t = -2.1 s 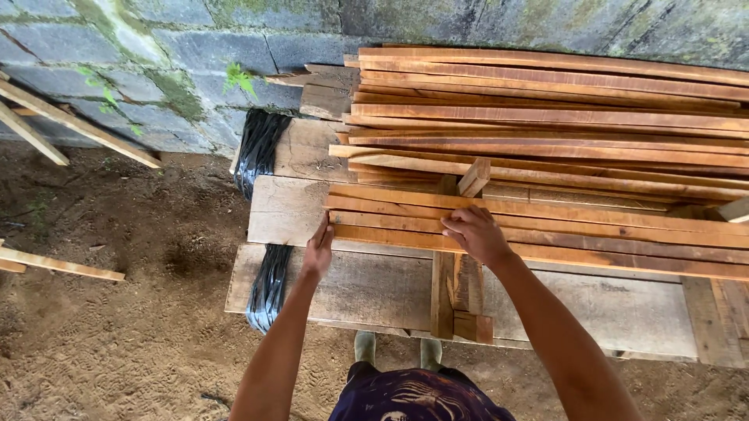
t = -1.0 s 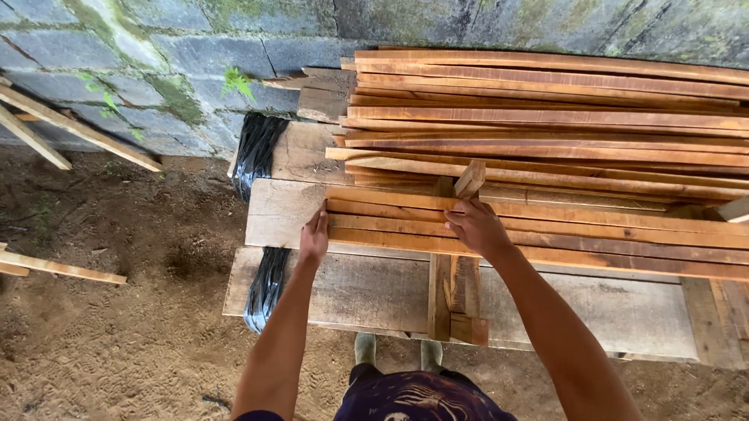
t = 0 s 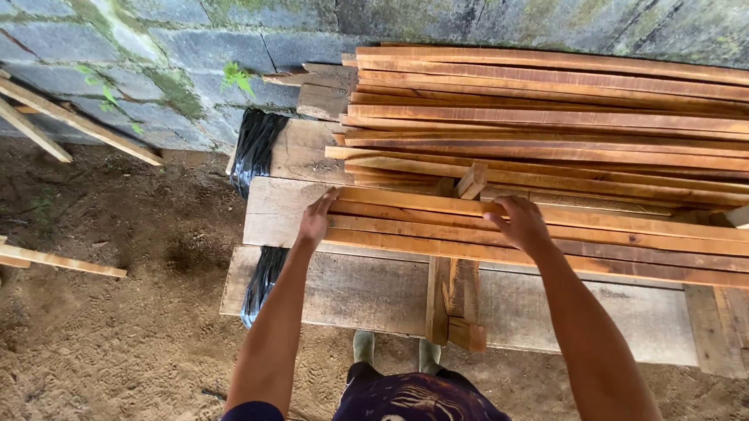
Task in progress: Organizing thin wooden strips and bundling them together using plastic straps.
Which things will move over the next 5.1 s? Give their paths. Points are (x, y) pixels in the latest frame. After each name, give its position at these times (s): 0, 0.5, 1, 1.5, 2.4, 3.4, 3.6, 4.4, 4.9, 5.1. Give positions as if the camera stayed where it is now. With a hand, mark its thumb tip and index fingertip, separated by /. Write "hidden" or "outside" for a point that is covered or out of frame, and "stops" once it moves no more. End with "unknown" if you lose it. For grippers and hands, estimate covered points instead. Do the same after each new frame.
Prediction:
left hand: (328, 200)/(344, 189) (338, 200)/(338, 204) (333, 197)/(334, 201) (324, 200)/(329, 194) (399, 259)/(394, 201) (465, 266)/(475, 224) (464, 264)/(470, 213) (519, 266)/(536, 215) (511, 261)/(544, 217) (497, 255)/(538, 216)
right hand: (489, 218)/(493, 202) (511, 221)/(515, 206) (492, 218)/(497, 204) (481, 217)/(485, 204) (466, 264)/(479, 211) (472, 266)/(478, 212) (507, 270)/(509, 218) (599, 275)/(628, 220) (600, 264)/(636, 218) (606, 269)/(628, 224)

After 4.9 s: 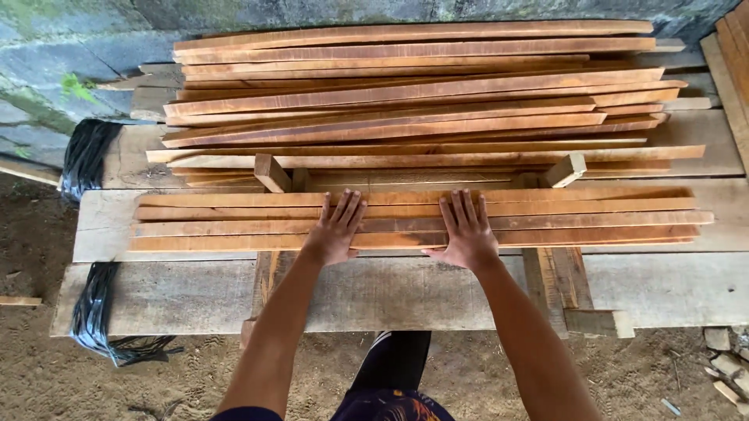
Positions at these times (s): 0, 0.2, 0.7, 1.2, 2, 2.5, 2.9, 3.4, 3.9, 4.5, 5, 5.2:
orange wooden strip with dark stain: (407, 240) (407, 240) (406, 245) (409, 244) (410, 287) (411, 281) (417, 280) (407, 285) (405, 293) stops
left hand: (352, 250)/(366, 202) (344, 245)/(367, 202) (341, 248)/(364, 207) (344, 251)/(363, 207) (342, 294)/(361, 252) (348, 295)/(349, 275) (407, 288)/(409, 271) (336, 278)/(325, 280) (331, 268)/(324, 273) (312, 218)/(317, 223) (316, 223)/(317, 228) (317, 228)/(317, 236)
right hand: (426, 245)/(441, 195) (437, 249)/(439, 201) (475, 245)/(449, 213) (478, 249)/(455, 214) (478, 291)/(460, 257) (466, 296)/(471, 281) (420, 298)/(423, 280) (486, 271)/(498, 281) (489, 278)/(495, 274) (508, 209)/(501, 219) (513, 223)/(511, 227) (512, 224)/(509, 229)

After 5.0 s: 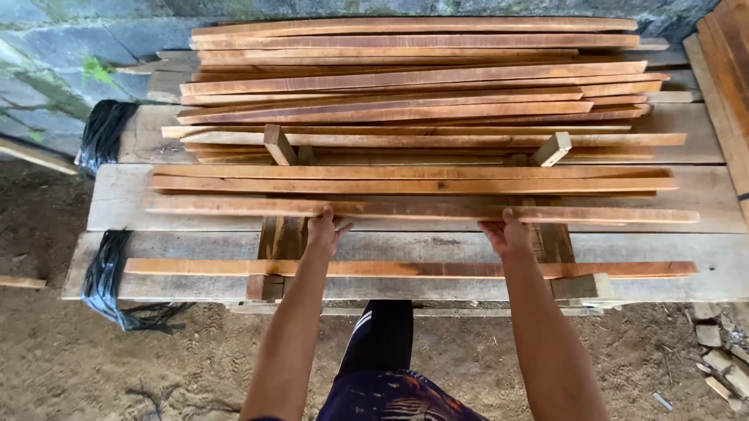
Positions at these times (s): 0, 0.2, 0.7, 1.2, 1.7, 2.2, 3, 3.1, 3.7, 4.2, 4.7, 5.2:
orange wooden strip with dark stain: (410, 269) (410, 269) (410, 269) (410, 269) (410, 269) (415, 270) (415, 267) (414, 269) (422, 260) stops
greyish-brown wooden strip: (420, 210) (421, 216) (421, 213) (419, 225) (416, 256) (426, 259) (426, 258) (425, 260) (426, 260) (436, 237) stops
orange wooden strip with knot: (412, 186) (412, 186) (412, 186) (412, 186) (412, 186) (412, 186) (412, 186) (412, 186) (412, 186) (412, 186) (420, 187) (426, 193)
left hand: (326, 206)/(326, 214) (327, 212)/(326, 221) (342, 203)/(338, 205) (341, 220)/(336, 225) (339, 251)/(337, 255) (397, 277)/(395, 253) (328, 278)/(326, 251) (329, 278)/(327, 251) (341, 250)/(331, 250) (344, 216)/(332, 225) (332, 193)/(330, 201) (328, 198)/(326, 200)
right hand: (511, 209)/(509, 215) (510, 210)/(508, 218) (483, 202)/(481, 201) (479, 225)/(485, 229) (483, 250)/(482, 251) (419, 282)/(417, 250) (512, 277)/(504, 244) (512, 279)/(504, 246) (486, 259)/(497, 255) (495, 209)/(500, 214) (516, 189)/(509, 202) (519, 190)/(516, 198)

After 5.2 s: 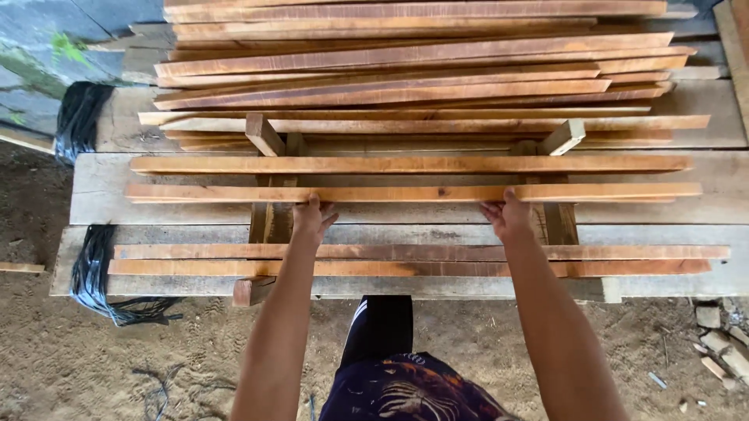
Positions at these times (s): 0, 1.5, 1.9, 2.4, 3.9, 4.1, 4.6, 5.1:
orange wooden strip with knot: (411, 193) (417, 223) (413, 230) (414, 226) (413, 229) (411, 218) stops
left hand: (310, 196)/(309, 197) (335, 226)/(324, 219) (346, 228)/(338, 233) (320, 220)/(315, 227) (318, 215)/(311, 227) (329, 173)/(319, 177) (337, 180)/(333, 162) (358, 180)/(335, 159)
right hand: (512, 185)/(508, 193) (484, 228)/(501, 220) (463, 234)/(477, 238) (493, 224)/(498, 225) (499, 217)/(509, 226) (494, 176)/(509, 174) (466, 178)/(480, 162) (468, 163)/(476, 165)

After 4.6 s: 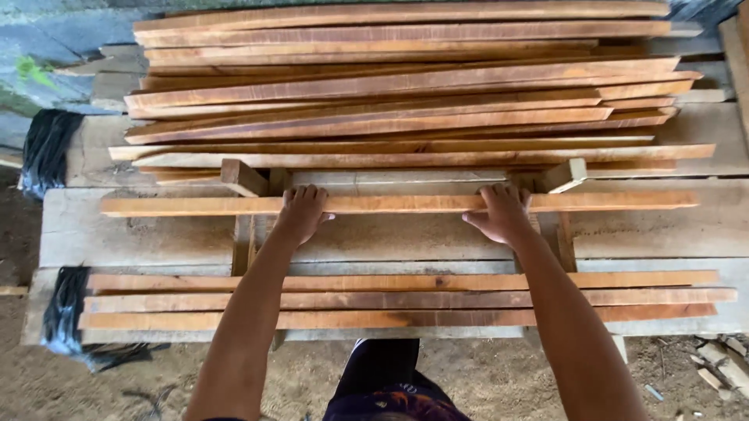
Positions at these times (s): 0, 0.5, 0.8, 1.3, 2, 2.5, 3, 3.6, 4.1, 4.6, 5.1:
orange wooden strip with dark stain: (400, 318) (400, 318) (400, 318) (400, 318) (388, 298) (389, 301) (394, 299) (401, 294) (404, 295) (401, 290) (385, 292)
greyish-brown wooden strip: (410, 301) (410, 301) (410, 301) (410, 301) (399, 279) (399, 282) (404, 281) (411, 276) (414, 277) (410, 272) (395, 271)
orange wooden strip with knot: (405, 282) (405, 282) (405, 282) (405, 282) (391, 268) (391, 271) (397, 269) (405, 262) (409, 261) (404, 256) (395, 254)
plain light orange wooden strip: (400, 203) (396, 200) (402, 222) (400, 247) (392, 243) (393, 248) (397, 247) (404, 242) (409, 243) (404, 238) (396, 238)
left hand: (326, 216)/(322, 197) (347, 222)/(323, 198) (342, 226)/(321, 223) (339, 251)/(319, 248) (366, 261)/(348, 241) (371, 262)/(355, 247) (371, 260)/(356, 247) (373, 258)/(357, 247) stops
right hand: (465, 217)/(480, 198) (466, 201)/(476, 200) (467, 219)/(482, 223) (467, 250)/(480, 253) (403, 259)/(420, 247) (389, 263)/(413, 251) (394, 263)/(415, 250) (488, 259)/(505, 241) (489, 260)/(508, 242) (482, 262)/(498, 237) (471, 266)/(493, 242)

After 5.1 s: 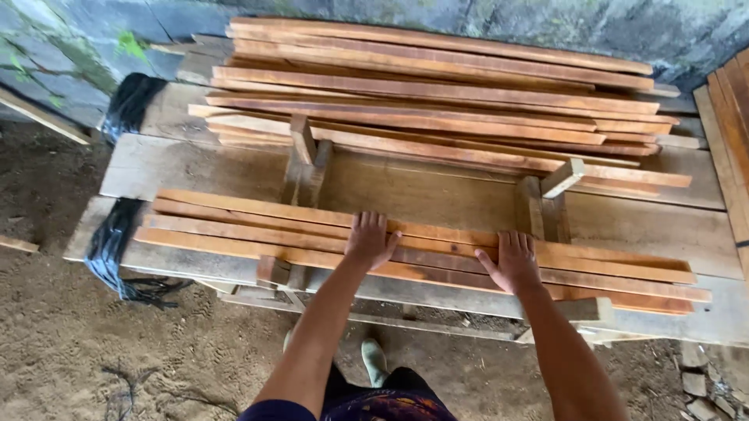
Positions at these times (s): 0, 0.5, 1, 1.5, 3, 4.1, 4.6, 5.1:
black plastic strap: hidden hidden hidden hidden hidden (94, 206) (90, 198) (158, 214)
left hand: (396, 238)/(383, 226) (348, 229)/(349, 219) (223, 213)/(219, 210) (227, 217)/(219, 209) (200, 229)/(203, 216) (92, 200)/(98, 201) (98, 194)/(105, 192) (142, 194)/(147, 192)
right hand: (478, 255)/(499, 237) (382, 243)/(405, 223) (303, 241)/(331, 221) (283, 235)/(311, 218) (291, 226)/(303, 211) (290, 224)/(304, 209) (279, 222)/(290, 211) (155, 231)/(159, 228)

